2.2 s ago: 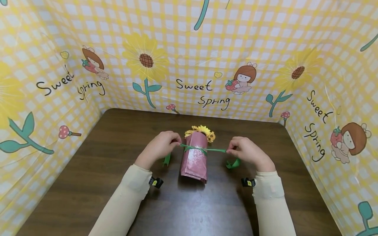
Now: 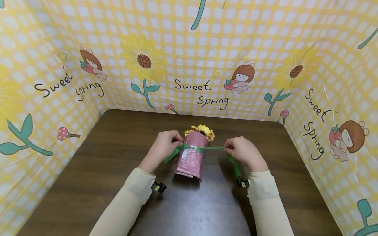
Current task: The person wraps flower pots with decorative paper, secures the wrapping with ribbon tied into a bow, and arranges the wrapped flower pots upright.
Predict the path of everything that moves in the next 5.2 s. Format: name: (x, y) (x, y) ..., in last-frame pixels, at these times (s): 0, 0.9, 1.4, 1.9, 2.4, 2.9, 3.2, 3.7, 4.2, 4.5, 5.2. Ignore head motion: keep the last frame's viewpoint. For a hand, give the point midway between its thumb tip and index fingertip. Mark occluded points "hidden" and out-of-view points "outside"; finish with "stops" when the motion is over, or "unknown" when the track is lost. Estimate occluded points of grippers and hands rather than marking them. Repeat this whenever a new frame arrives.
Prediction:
left hand: (177, 141) (182, 146) (183, 146) (182, 142) (182, 141) (177, 138) (178, 142) (184, 143) (184, 152) (183, 146) (188, 145)
right hand: (218, 149) (184, 118) (185, 132) (185, 146) (185, 145) (187, 144) (189, 142) stops

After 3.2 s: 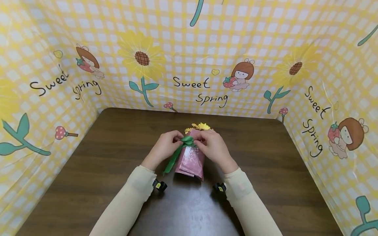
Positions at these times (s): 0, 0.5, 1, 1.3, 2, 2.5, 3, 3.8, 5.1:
green ribbon: (187, 141) (191, 144) (193, 147) (192, 146) (195, 147) (195, 150) (194, 149) (191, 152) (194, 144)
left hand: (178, 140) (183, 142) (183, 151) (183, 144) (188, 144) (187, 144) (188, 142) (189, 137) (188, 137)

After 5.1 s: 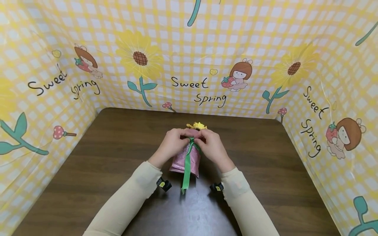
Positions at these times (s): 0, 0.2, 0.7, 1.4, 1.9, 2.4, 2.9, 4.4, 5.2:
left hand: (186, 137) (185, 137) (183, 139) (181, 141) (181, 142) (179, 143) (182, 142) (180, 141) (178, 138)

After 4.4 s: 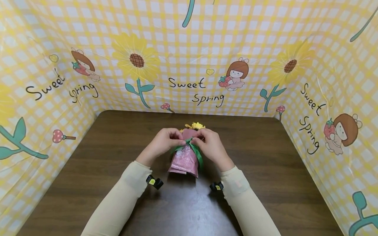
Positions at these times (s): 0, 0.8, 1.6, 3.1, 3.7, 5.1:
left hand: (178, 141) (176, 138) (173, 138) (169, 140) stops
right hand: (187, 138) (188, 139) (189, 139) (192, 141) stops

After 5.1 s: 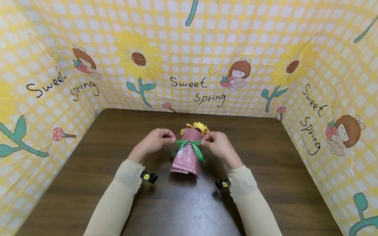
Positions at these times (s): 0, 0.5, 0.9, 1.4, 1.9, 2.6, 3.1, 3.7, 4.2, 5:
pink-wrapped pot of yellow flowers: (188, 151) (188, 151) (188, 151) (188, 151) (188, 151) (188, 151) (189, 149) (193, 139) (196, 132) (196, 134)
green ribbon: (189, 142) (190, 144) (190, 143) (189, 142) (189, 143) (189, 143) (187, 145) (191, 143) (193, 144) (194, 149)
left hand: (169, 140) (170, 142) (171, 139) (170, 136) (168, 139) (169, 149) (171, 149) (177, 137) (180, 134) (182, 136)
right hand: (196, 142) (197, 142) (196, 141) (197, 140) (200, 143) (194, 150) (192, 150) (194, 138) (196, 134) (195, 135)

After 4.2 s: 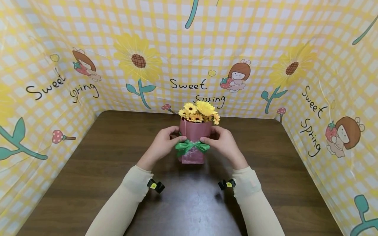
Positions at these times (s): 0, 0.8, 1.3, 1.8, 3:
pink-wrapped pot of yellow flowers: (196, 134) (196, 136) (196, 138) (196, 143) (197, 147)
green ribbon: (193, 146) (194, 151) (193, 153) (193, 159) (192, 163)
left hand: (180, 135) (182, 138) (182, 140) (182, 146) (182, 149)
right hand: (196, 135) (195, 137) (196, 139) (195, 144) (195, 148)

